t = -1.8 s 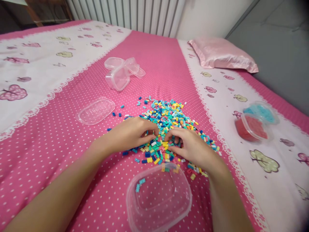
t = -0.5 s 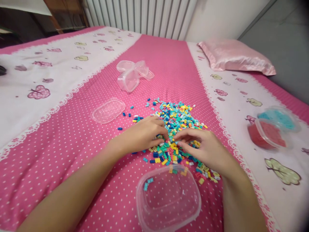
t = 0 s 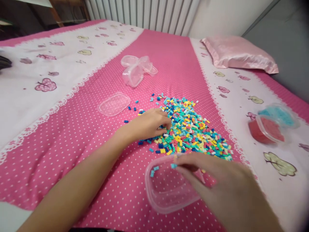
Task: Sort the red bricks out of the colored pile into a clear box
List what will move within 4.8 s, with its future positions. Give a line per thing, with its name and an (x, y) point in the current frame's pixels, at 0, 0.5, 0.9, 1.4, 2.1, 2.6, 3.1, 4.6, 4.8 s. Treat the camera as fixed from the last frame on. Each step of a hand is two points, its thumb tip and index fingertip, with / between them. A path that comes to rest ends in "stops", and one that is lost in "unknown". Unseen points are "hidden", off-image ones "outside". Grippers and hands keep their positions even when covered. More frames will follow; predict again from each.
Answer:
light blue brick: (173, 166) (168, 171) (165, 172) (164, 170) (159, 166) (160, 167) (160, 166) stops
left hand: (167, 131)/(168, 133) (166, 131)/(168, 132) (166, 131)/(168, 133) (165, 129)/(167, 132) (166, 129)/(168, 131) (166, 129)/(167, 131) (166, 128)/(166, 131) (162, 123)/(163, 125) (164, 123)/(163, 127)
right hand: (182, 164)/(174, 165) (179, 173)/(167, 174) (180, 170)/(171, 170) (184, 178)/(166, 174) (181, 178)/(163, 172) (181, 178)/(163, 173) (180, 179)/(161, 172) (210, 125)/(196, 127) (199, 118)/(193, 119)

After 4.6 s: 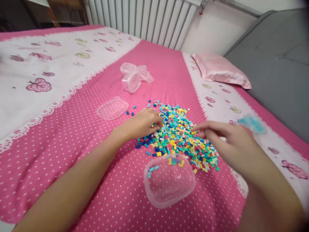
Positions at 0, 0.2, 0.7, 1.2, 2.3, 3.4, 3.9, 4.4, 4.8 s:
left hand: (159, 128)/(159, 130) (160, 129)/(159, 132) (165, 127)/(163, 130) (164, 127)/(163, 130) (160, 126)/(160, 128) (165, 154)/(158, 155) (160, 167)/(155, 159) (159, 167)/(156, 161) (160, 171)/(156, 162)
right hand: (200, 131)/(188, 132) (190, 124)/(185, 125) (179, 138)/(176, 136) (181, 140)/(174, 138) (198, 162)/(193, 149) (172, 170)/(164, 166) (170, 169)/(163, 167) (167, 166)/(162, 167) (172, 169)/(164, 170)

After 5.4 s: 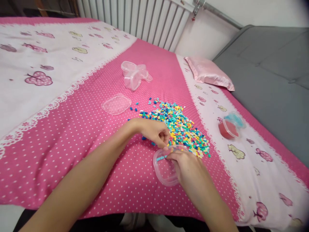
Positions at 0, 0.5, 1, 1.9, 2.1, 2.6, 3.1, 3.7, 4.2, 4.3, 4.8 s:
light blue brick: hidden hidden hidden hidden hidden hidden hidden (178, 138) (188, 137) (190, 142) hidden
left hand: (169, 154)/(163, 150) (169, 156)/(163, 150) (169, 155)/(163, 150) (170, 141)/(164, 143) (168, 128)/(165, 132) (174, 125)/(171, 128) (173, 125)/(171, 130) (167, 120)/(164, 123) (168, 201)/(149, 144) (169, 200)/(150, 143) (168, 187)/(155, 142)
right hand: (174, 158)/(162, 157) (175, 159)/(164, 159) (173, 158)/(162, 158) (188, 133)/(183, 134) (179, 124)/(176, 124) (179, 139)/(175, 136) (182, 139)/(179, 138) (180, 137)/(180, 138) (189, 140)/(188, 137) (190, 143)/(189, 142) (184, 154)/(178, 154)

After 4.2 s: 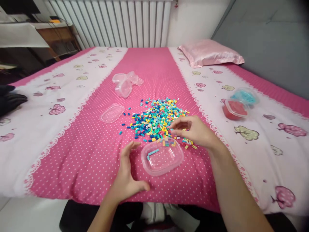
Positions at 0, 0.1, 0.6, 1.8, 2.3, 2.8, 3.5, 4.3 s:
clear plastic box: (162, 157) (162, 157) (162, 157) (160, 160) (162, 165) (166, 167) stops
light blue brick: (169, 130) (169, 134) hidden (166, 149) (166, 155) stops
left hand: (150, 189)/(132, 143) (153, 188)/(133, 142) (158, 179)/(139, 140) (162, 175)/(148, 143) (162, 179)/(149, 146) (165, 185)/(154, 150) stops
right hand: (170, 132)/(170, 130) (170, 136)/(169, 135) (167, 146)/(163, 148) (175, 154)/(167, 158) (179, 166)/(169, 159) (182, 171)/(171, 166) (178, 171)/(168, 167) (179, 171)/(170, 171)

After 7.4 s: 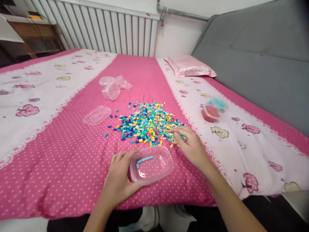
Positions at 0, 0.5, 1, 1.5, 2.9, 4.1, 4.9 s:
clear plastic box: (152, 165) (152, 168) (152, 165) (153, 167) (151, 172) (154, 169) (153, 169)
light blue brick: hidden hidden hidden (162, 142) hidden (158, 162) (154, 162)
left hand: (147, 179)/(140, 152) (150, 188)/(140, 154) (149, 184)/(140, 152) (150, 186)/(140, 153) (152, 189)/(142, 155) (151, 189)/(142, 155) (150, 186)/(141, 156)
right hand: (173, 133)/(166, 133) (162, 132)/(161, 134) (161, 132)/(157, 132) (165, 140)/(160, 142) (158, 157)/(156, 159) (175, 165)/(167, 163) (161, 164)/(158, 162)

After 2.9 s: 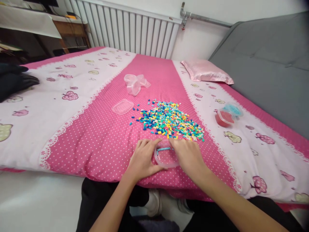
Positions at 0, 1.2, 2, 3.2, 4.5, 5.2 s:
left hand: (169, 169)/(163, 141) (168, 169)/(163, 141) (167, 166)/(162, 141) (167, 167)/(162, 141) (166, 164)/(162, 140) (161, 161)/(159, 140)
right hand: (176, 145)/(173, 147) (191, 152)/(183, 151) (179, 149)/(175, 149) (178, 149)/(175, 150) (197, 140)/(188, 143) (190, 120)/(183, 116)

